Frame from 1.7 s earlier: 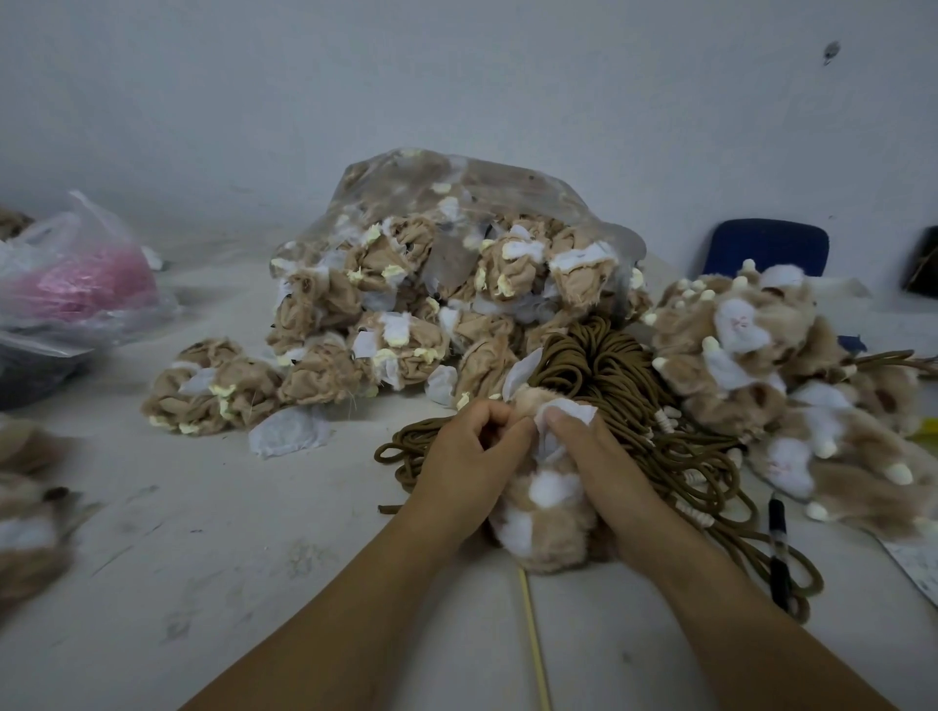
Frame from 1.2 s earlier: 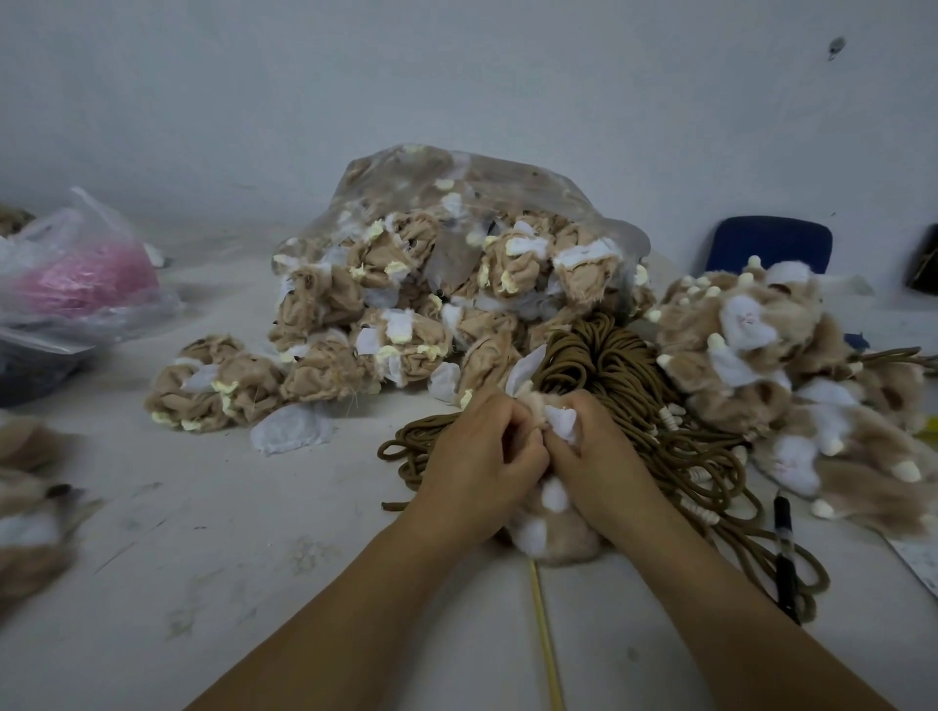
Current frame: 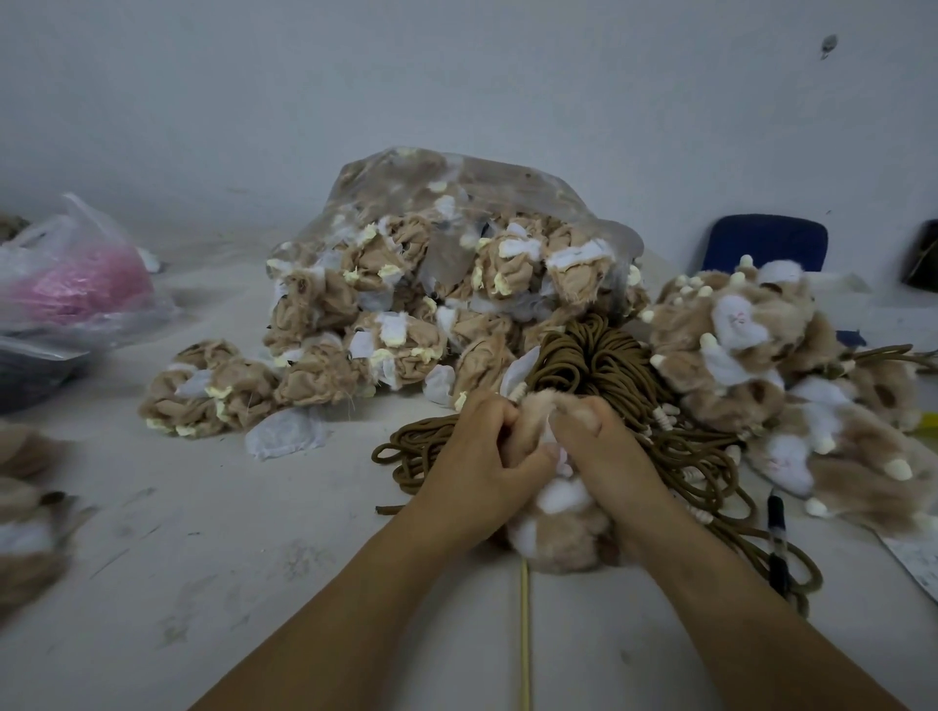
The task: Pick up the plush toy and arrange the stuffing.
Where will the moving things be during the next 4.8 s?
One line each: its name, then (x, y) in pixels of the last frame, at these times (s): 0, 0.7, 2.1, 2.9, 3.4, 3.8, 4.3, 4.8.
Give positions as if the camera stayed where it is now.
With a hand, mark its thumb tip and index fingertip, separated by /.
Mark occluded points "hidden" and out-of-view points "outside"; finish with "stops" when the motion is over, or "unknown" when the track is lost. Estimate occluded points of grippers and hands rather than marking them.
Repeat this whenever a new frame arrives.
tan and white plush toy: (554, 484) (539, 494) (528, 490) (543, 487) (539, 492) (510, 473) (528, 473) (518, 478)
left hand: (554, 443)/(520, 443) (518, 420)/(498, 437) (502, 412)/(484, 432) (528, 429)/(523, 424) (518, 424)/(515, 423) (495, 402)/(487, 406) (518, 396)/(536, 406) (501, 414)/(496, 420)
right hand: (546, 409)/(549, 409) (523, 416)/(558, 442) (510, 430)/(508, 416) (549, 398)/(509, 413) (535, 404)/(526, 434) (509, 420)/(517, 432) (529, 417)/(539, 427) (513, 430)/(520, 440)

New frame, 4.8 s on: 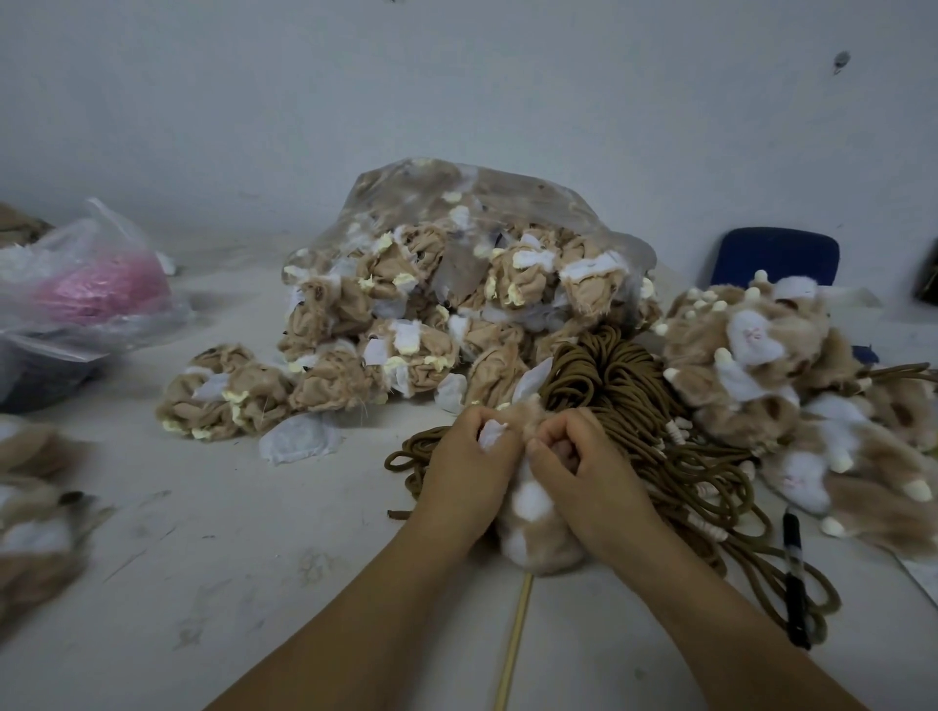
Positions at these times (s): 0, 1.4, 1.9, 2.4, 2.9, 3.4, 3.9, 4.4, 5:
left hand: (515, 424)/(511, 431) (528, 432)/(527, 449) (516, 433)/(514, 435) (513, 399)/(532, 416) (531, 451)/(511, 438) (539, 413)/(527, 439) (532, 444)/(556, 440) (520, 423)/(517, 414) (532, 438)/(543, 425)
right hand: (527, 441)/(534, 451) (526, 452)/(546, 457) (525, 457)/(536, 457) (557, 427)/(556, 442) (537, 447)/(547, 449) (540, 443)/(554, 448) (529, 450)/(541, 451) (529, 436)/(542, 445) (540, 439)/(549, 442)

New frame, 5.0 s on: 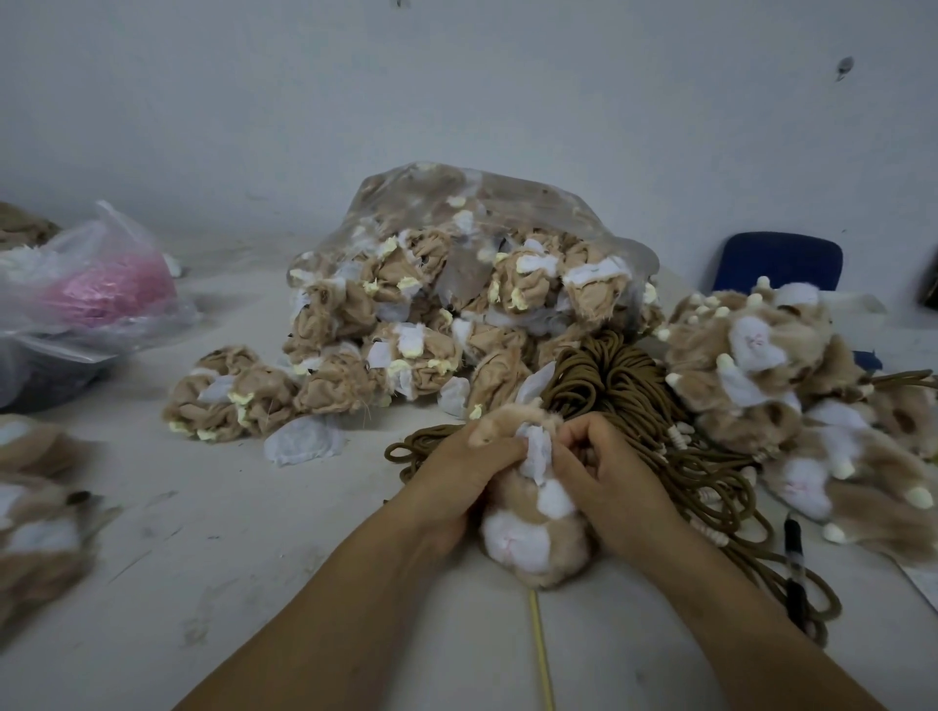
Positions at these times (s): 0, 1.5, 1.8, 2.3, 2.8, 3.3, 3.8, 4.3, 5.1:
tan and white plush toy: (532, 495) (522, 499) (544, 503) (514, 478) (532, 468) (543, 469) (545, 469) (531, 466) (539, 483)
left hand: (535, 443)/(546, 430) (489, 391)/(508, 425) (537, 415)/(529, 453) (468, 389)/(501, 412) (488, 383)/(483, 433) (496, 382)/(502, 423) (526, 425)/(510, 420) (529, 418)/(503, 416) (531, 426)/(502, 429)
right hand: (542, 444)/(552, 447) (512, 471)/(522, 417) (538, 440)/(546, 423) (537, 429)/(546, 410) (552, 419)/(529, 434) (562, 402)/(539, 425) (563, 436)/(569, 446) (542, 440)/(554, 418) (550, 443)/(558, 442)

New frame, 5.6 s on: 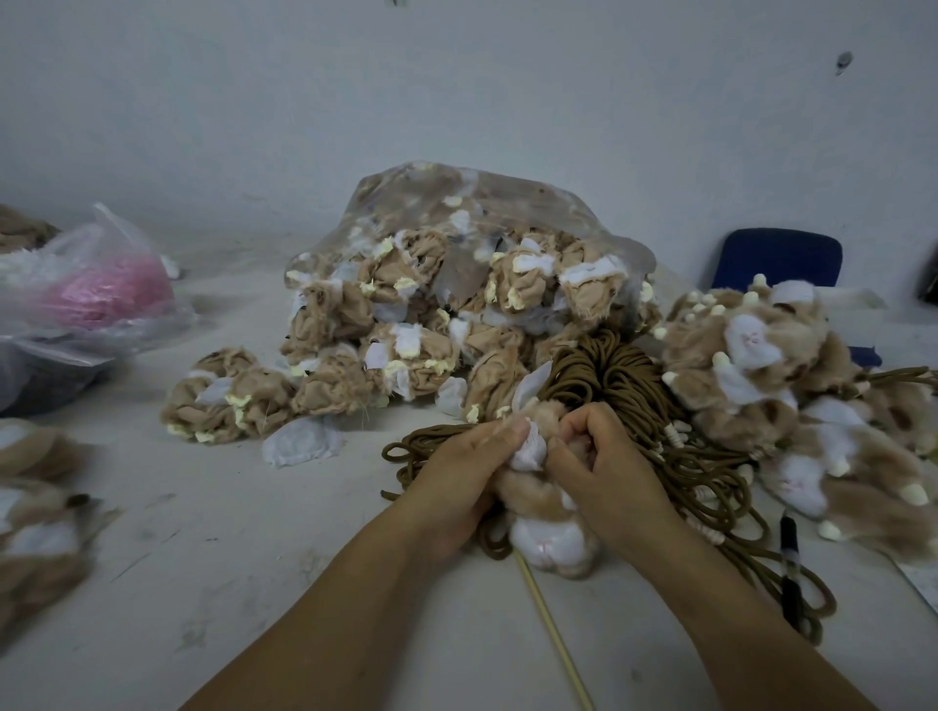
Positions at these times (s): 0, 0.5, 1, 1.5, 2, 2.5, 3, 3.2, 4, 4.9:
tan and white plush toy: (544, 488) (541, 498) (558, 475) (564, 491) (560, 492) (541, 511) (537, 506) (495, 437) (523, 437) (522, 461)
left hand: (526, 422)/(545, 434) (528, 438)/(524, 425) (556, 430)/(556, 414) (548, 454)/(558, 443) (551, 442)/(562, 436) (532, 457)/(513, 455) (535, 449)/(542, 427) (469, 410)/(465, 401) (519, 422)/(511, 422) (507, 420)/(507, 433)
right hand: (543, 440)/(560, 443) (537, 456)/(554, 460) (566, 422)/(569, 433) (555, 423)/(569, 447) (562, 433)/(565, 444) (537, 447)/(547, 459) (522, 460)/(539, 468) (510, 447)/(520, 448) (554, 425)/(542, 432) (541, 433)/(528, 441)

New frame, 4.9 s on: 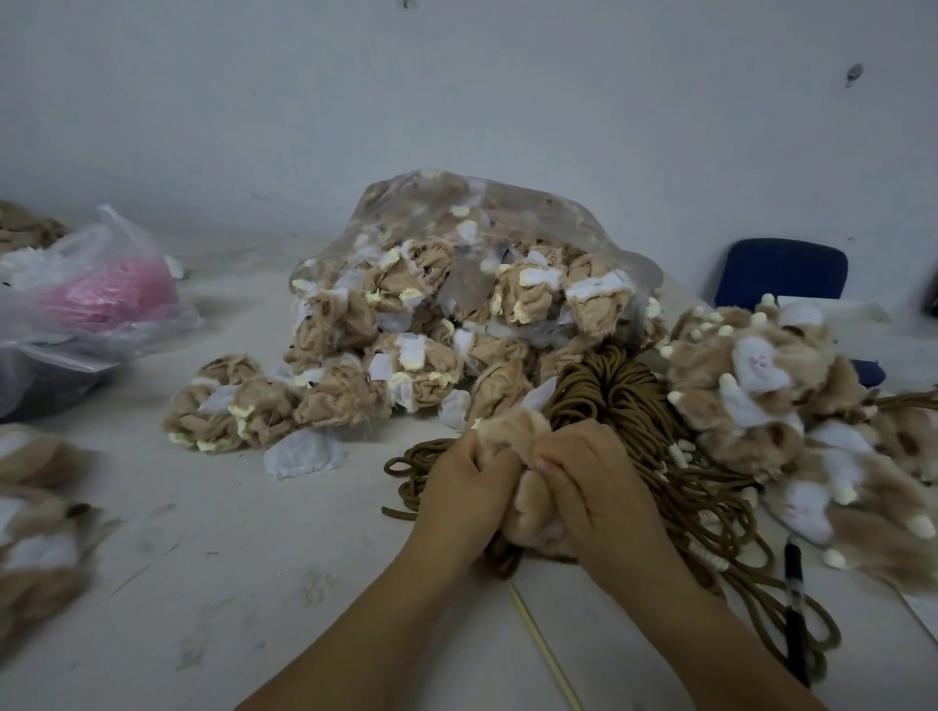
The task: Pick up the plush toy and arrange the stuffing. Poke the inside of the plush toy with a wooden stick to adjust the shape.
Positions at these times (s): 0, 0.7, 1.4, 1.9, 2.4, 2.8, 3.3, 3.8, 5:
tan and white plush toy: (526, 481) (531, 453) (463, 406) (458, 420) (481, 417) (496, 427) (502, 436) (501, 445) (467, 432)
thin wooden stick: (550, 655) (550, 655) (550, 655) (626, 662) (646, 586) (630, 559) (653, 530) (672, 504) (626, 470)
left hand: (511, 439)/(511, 451) (520, 412)/(555, 432) (449, 397)/(473, 389) (439, 396)/(460, 389) (479, 408)/(497, 403) (490, 410)/(521, 413) (526, 433)/(535, 432) (522, 425)/(523, 432) (451, 399)/(504, 408)
right hand: (546, 455)/(532, 461) (568, 437)/(554, 420) (515, 512)/(548, 510) (532, 540)/(549, 537) (567, 440)/(569, 454) (549, 462)/(551, 454) (547, 459)/(553, 458) (564, 452)/(555, 455) (535, 460)/(525, 462)

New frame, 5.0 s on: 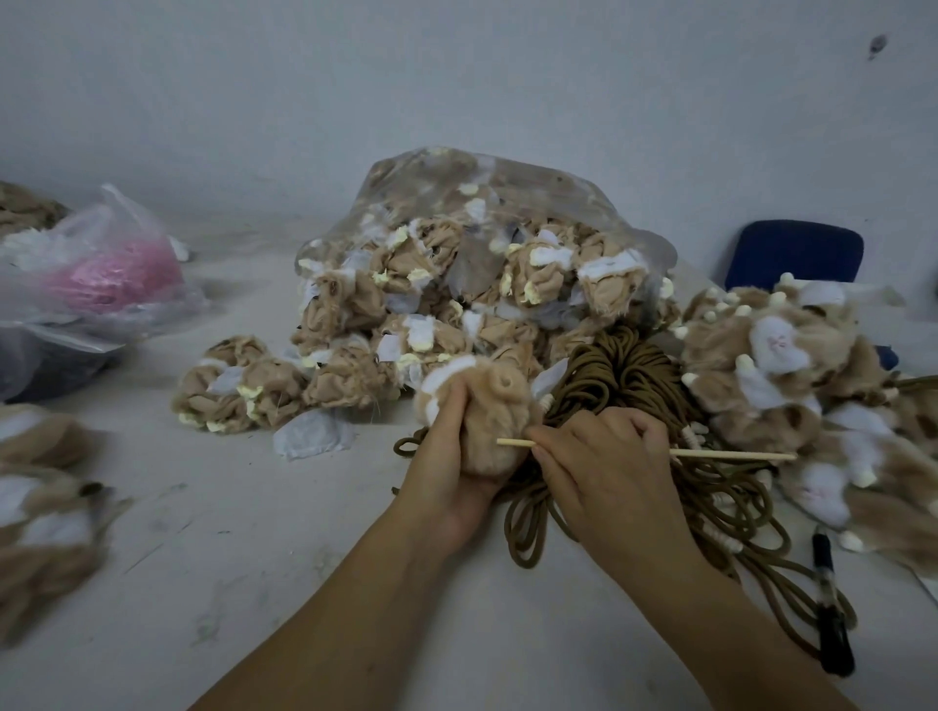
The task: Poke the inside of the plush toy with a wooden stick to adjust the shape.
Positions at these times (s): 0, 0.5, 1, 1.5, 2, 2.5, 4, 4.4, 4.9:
tan and white plush toy: (478, 413) (484, 407) (511, 417) (476, 399) (522, 439) (554, 427) (522, 451) (516, 432) (505, 446)
thin wooden stick: (646, 450) (660, 456) (673, 466) (657, 465) (637, 484) (650, 474) (658, 489) (633, 490) (604, 490)
left hand: (462, 380)/(515, 389) (459, 381)/(518, 389) (504, 387)/(538, 414) (449, 376)/(500, 379) (512, 388)/(561, 452) (571, 437)/(544, 438) (529, 396)/(515, 423) (504, 389)/(501, 407) (498, 375)/(514, 375)
right hand: (548, 441)/(538, 444) (555, 438)/(551, 446) (589, 421)/(576, 413) (559, 449)/(545, 423) (541, 447)/(558, 446) (581, 420)/(590, 429) (543, 439)/(544, 439) (553, 449)/(548, 457) (538, 454)/(539, 455)

